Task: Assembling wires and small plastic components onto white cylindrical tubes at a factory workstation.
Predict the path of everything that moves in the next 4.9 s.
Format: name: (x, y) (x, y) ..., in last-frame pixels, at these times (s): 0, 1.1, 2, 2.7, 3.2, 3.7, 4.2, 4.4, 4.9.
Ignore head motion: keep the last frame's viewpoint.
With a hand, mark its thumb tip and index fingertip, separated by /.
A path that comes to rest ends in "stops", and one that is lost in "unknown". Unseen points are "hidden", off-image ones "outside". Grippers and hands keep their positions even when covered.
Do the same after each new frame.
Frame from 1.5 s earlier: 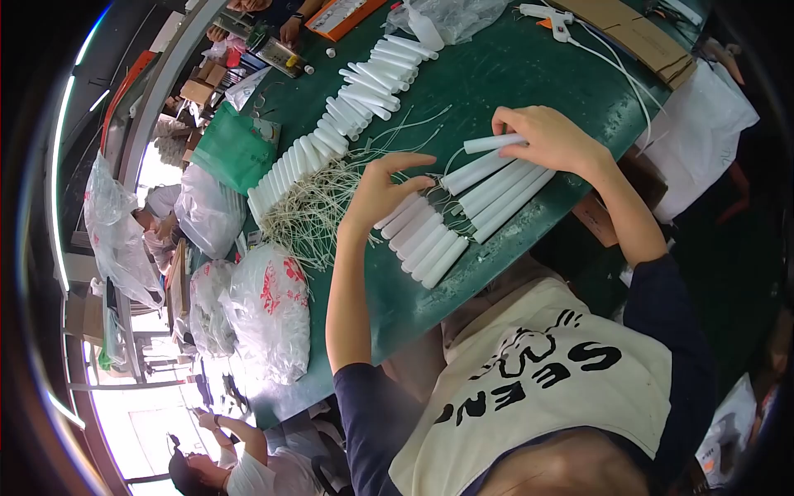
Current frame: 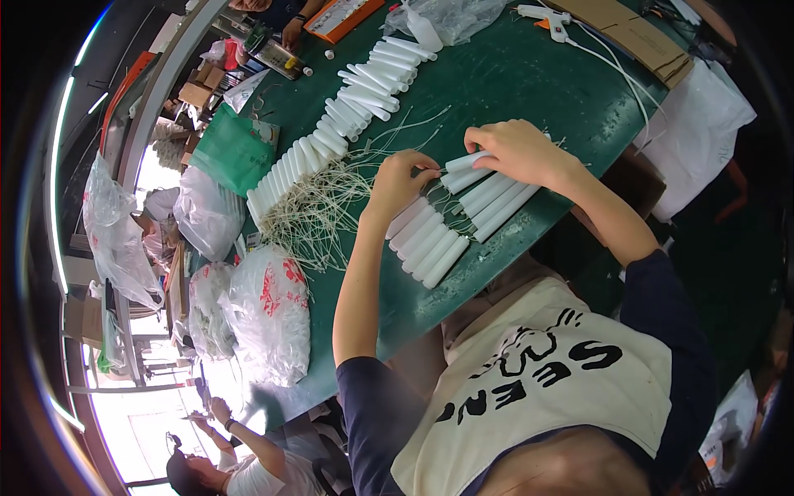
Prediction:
long white tapered tube: (474, 160) (453, 160) (449, 160) (449, 163) (455, 165) (457, 165) (455, 162) stops
left hand: (435, 174)/(436, 167) (417, 175)/(418, 169) (420, 177)/(418, 167) (419, 177)/(419, 163) (408, 197)/(409, 189) (416, 179)/(416, 174) (407, 169)/(409, 166) (340, 134)/(340, 127) (370, 117)/(382, 101)
right hand: (477, 159)/(478, 147) (463, 159)/(465, 154) (466, 158)/(456, 147) (462, 159)/(456, 153) (468, 159)/(463, 154) stops

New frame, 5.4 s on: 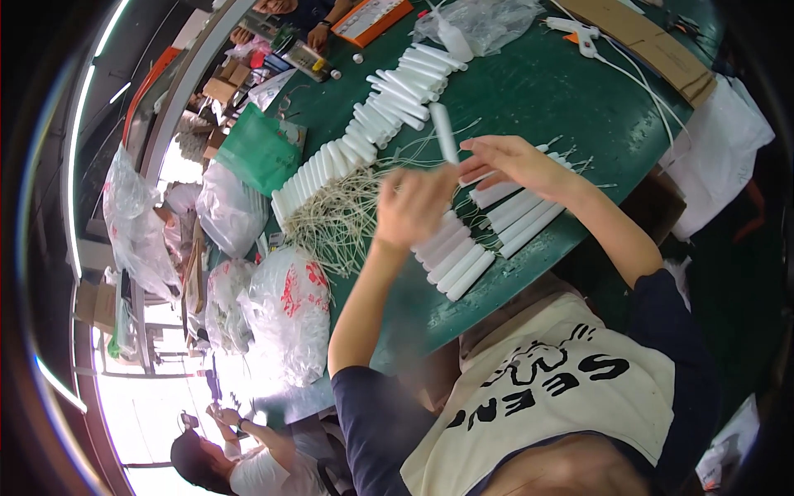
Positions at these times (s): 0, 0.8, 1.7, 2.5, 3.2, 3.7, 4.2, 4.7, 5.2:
long white tapered tube: (444, 134) (458, 152) (456, 135) (506, 106) (508, 104) (538, 97) (528, 123) (516, 161) (510, 158)
short white tube with wires: hidden (275, 205) (292, 150) (393, 208) (432, 207) stops
left hand: (439, 184)/(449, 168) (283, 200)/(269, 205) (283, 182)/(316, 173) (413, 207)/(408, 191) (454, 184)/(451, 163) (451, 142)/(450, 133) (447, 141)/(448, 132) (452, 209)/(451, 188) (458, 203)/(455, 199)
right hand: (472, 151)/(462, 153) (465, 167)/(455, 174) (464, 179)/(437, 173) (511, 140)/(519, 144) (513, 130)/(530, 137) (548, 116)/(559, 119) (536, 137)/(541, 131) (529, 166)/(531, 149) (526, 163)/(528, 146)

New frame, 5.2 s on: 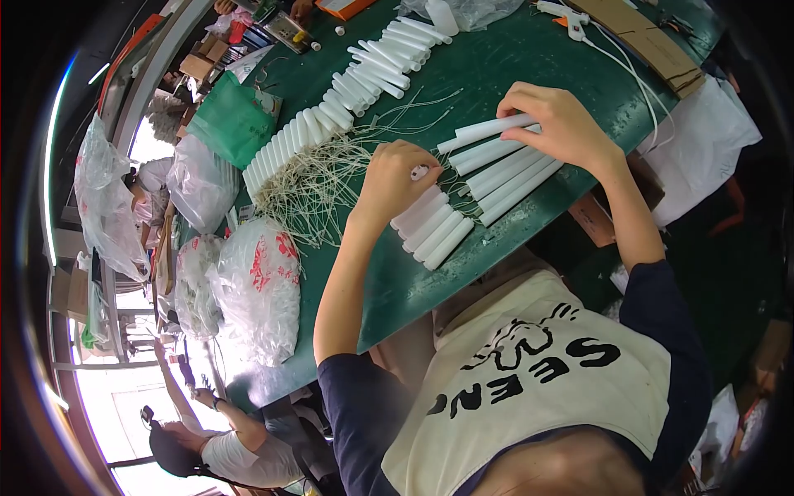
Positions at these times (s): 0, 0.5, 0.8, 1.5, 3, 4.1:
long white tapered tube: (494, 126) (472, 138) (471, 138) (469, 142) (459, 141) (459, 131)
left hand: (438, 171)/(435, 167) (436, 177)/(436, 168) (429, 184)/(433, 179) (418, 155)/(418, 148) (423, 151)/(412, 132) (415, 141)/(413, 135)
right hand: (510, 132)/(513, 115) (494, 155)/(492, 145) (492, 151)/(491, 139) (487, 144)/(478, 130) (465, 144)/(464, 134) (466, 132)/(459, 123)

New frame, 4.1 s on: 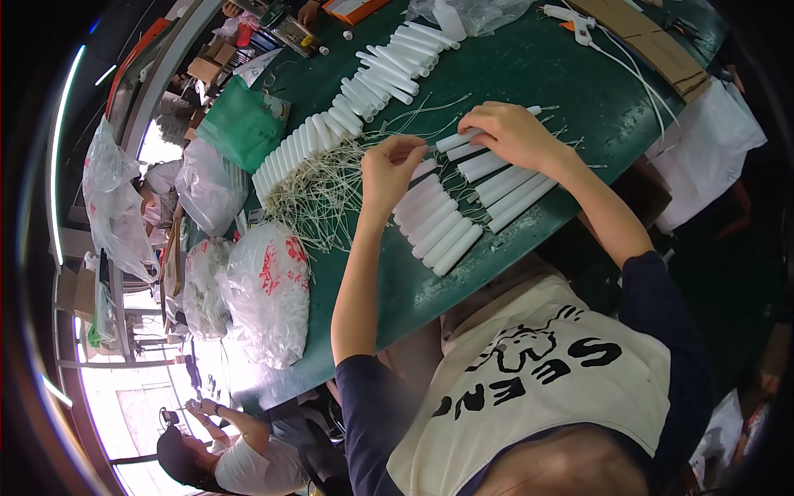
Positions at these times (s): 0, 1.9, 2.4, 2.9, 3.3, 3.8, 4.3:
long white tapered tube: hidden (387, 93) (394, 85) (400, 91) (459, 143) (477, 137) (478, 136)
left hand: (423, 148)/(421, 141) (385, 111)/(394, 93) (402, 104)/(408, 98) (398, 117)/(405, 103) (417, 181)/(423, 158) (398, 188)/(401, 180) (381, 176)/(384, 166)
right hand: (474, 139)/(467, 130) (473, 148)/(467, 141) (476, 151)/(469, 138) (473, 137)/(458, 111) (470, 144)/(463, 130) (491, 137)/(488, 129) (492, 135)/(489, 128)

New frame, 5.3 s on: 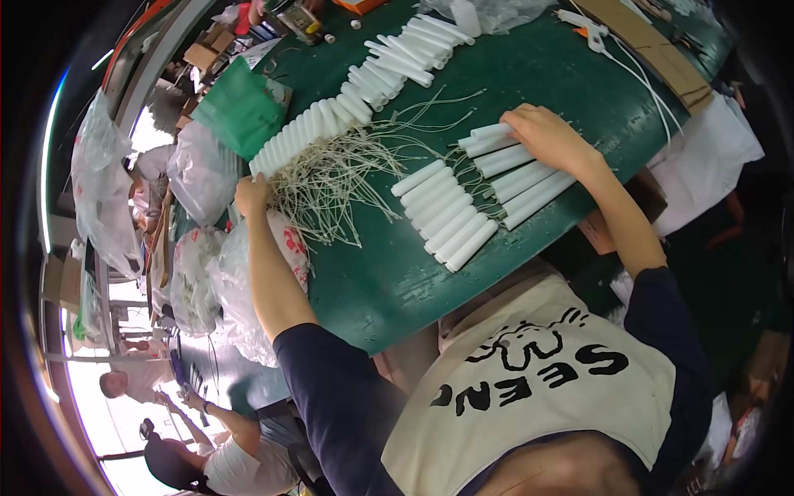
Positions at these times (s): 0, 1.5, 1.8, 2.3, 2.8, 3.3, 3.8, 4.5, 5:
long white tapered tube: (499, 130) (504, 129) (516, 98) (520, 93) (539, 85) (544, 104) (507, 136) (500, 141) (504, 143)
short white tube with wires: (256, 172) (394, 84) (386, 142) (412, 170) (421, 171) stops
left hand: (261, 171)/(251, 177) (408, 93)/(426, 87) (403, 145)/(391, 131) (408, 163)/(401, 155) (484, 132)/(483, 121) (451, 117)/(450, 113) (467, 134)/(467, 127) (455, 152)/(456, 140) (452, 147)/(457, 136)
right hand: (512, 131)/(513, 126) (485, 184)/(454, 144) (504, 123)/(490, 100) (513, 109)/(522, 103) (523, 101)/(533, 99) (536, 114)/(550, 109) (513, 146)/(515, 126) (506, 148)/(502, 130) (510, 148)/(505, 134)

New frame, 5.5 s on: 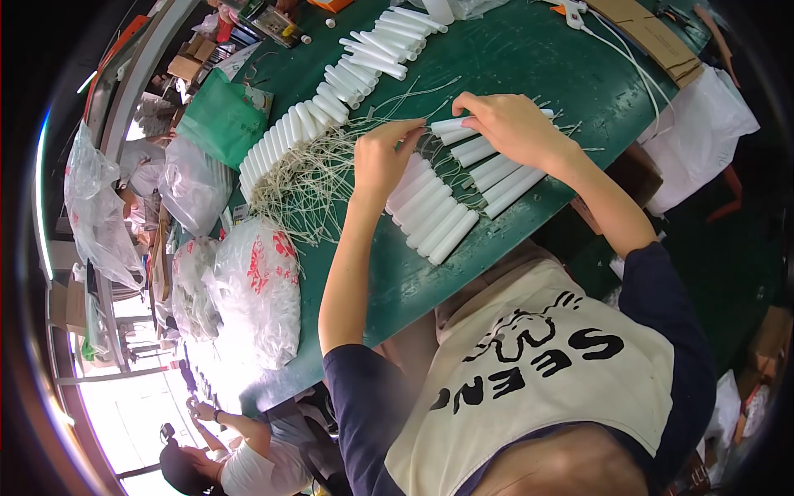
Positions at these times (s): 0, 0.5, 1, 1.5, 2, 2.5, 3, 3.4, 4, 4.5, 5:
short white tube with wires: hidden hidden hidden hidden hidden hidden hidden (242, 173) (247, 182) (239, 194) (173, 163)
left hand: (420, 132)/(419, 121) (422, 135)/(424, 125) (421, 135)/(413, 120) (410, 140)/(409, 110) (426, 131)/(424, 112) (437, 135)/(437, 122) (413, 131)/(414, 120) (265, 161)/(262, 155) (254, 173)/(247, 180) (240, 187)/(243, 202) (180, 175)/(200, 177)
right hand: (466, 121)/(466, 111) (466, 126)/(466, 118) (461, 127)/(461, 116) (462, 123)/(452, 110) (462, 116)/(454, 109) (467, 117)/(470, 116) (466, 121)/(469, 115) (468, 123)/(471, 116) (463, 121)/(464, 104) (459, 130)/(458, 117) (448, 136)/(438, 116)

